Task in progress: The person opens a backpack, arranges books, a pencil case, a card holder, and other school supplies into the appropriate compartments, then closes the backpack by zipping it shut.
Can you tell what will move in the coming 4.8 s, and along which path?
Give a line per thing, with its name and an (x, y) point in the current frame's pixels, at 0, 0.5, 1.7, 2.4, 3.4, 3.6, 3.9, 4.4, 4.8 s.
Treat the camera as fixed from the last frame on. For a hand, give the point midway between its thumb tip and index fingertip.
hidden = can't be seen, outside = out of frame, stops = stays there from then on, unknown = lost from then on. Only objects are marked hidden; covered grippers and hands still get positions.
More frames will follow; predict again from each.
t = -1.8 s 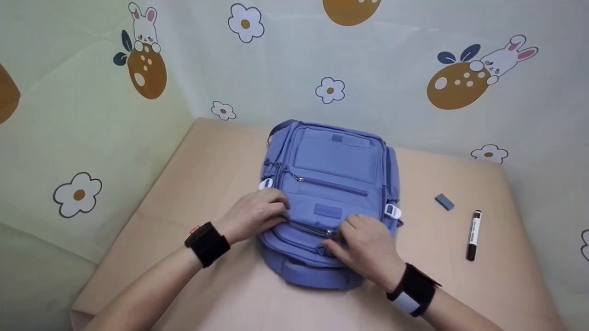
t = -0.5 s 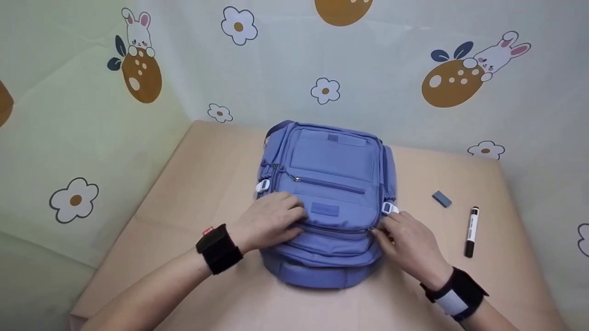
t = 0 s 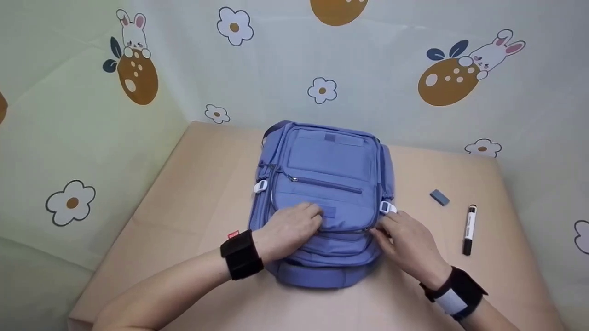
left hand: (312, 226) (311, 229) (318, 219) (316, 176) (291, 158) (290, 159) stops
right hand: (371, 235) (381, 211) (375, 205) (357, 181) (364, 176) (369, 179) (393, 177) (466, 219) (466, 232)

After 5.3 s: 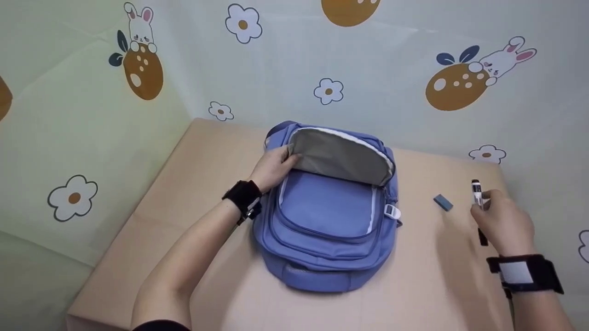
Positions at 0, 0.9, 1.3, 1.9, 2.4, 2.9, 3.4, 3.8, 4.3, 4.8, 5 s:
black and white marker pen: (480, 211) (346, 207) (346, 202) (355, 196) stops
small blue eraser: (444, 202) (444, 202) (444, 202) (444, 202) (444, 202) (444, 202) (444, 202) (441, 200) (440, 200) (445, 179) (436, 173)
right hand: (475, 207) (343, 207) (346, 202) (353, 197) (369, 208) (424, 195) (447, 191) (438, 201) (439, 206) (440, 182) (431, 177)

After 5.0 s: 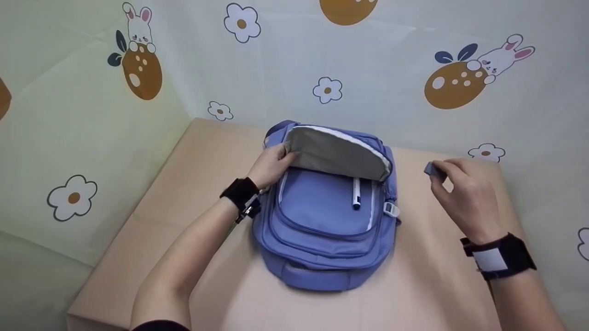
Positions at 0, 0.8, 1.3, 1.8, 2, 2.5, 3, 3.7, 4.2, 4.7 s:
small blue eraser: (434, 171) (333, 187) (330, 187) (332, 187) (332, 187) (332, 187) hidden hidden hidden hidden
left hand: (288, 159) (290, 157) (291, 157) (287, 157) (287, 155) (287, 155) (299, 184) (360, 195) (356, 196) unknown
right hand: (429, 175) (328, 189) (325, 190) (369, 195) (395, 193) (382, 192) (383, 190) (383, 192) (387, 203) (387, 223)

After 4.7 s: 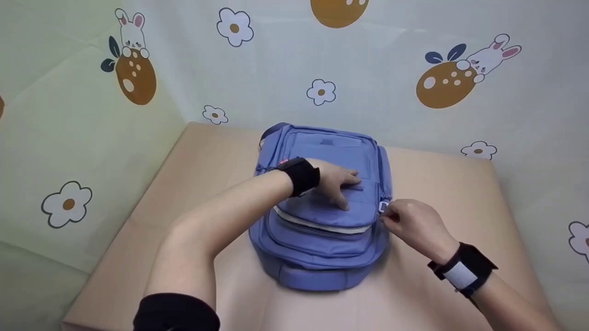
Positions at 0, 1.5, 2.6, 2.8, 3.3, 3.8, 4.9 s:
right hand: (382, 222) (357, 243) (344, 246) (332, 246) (300, 238) (312, 236) (314, 234)

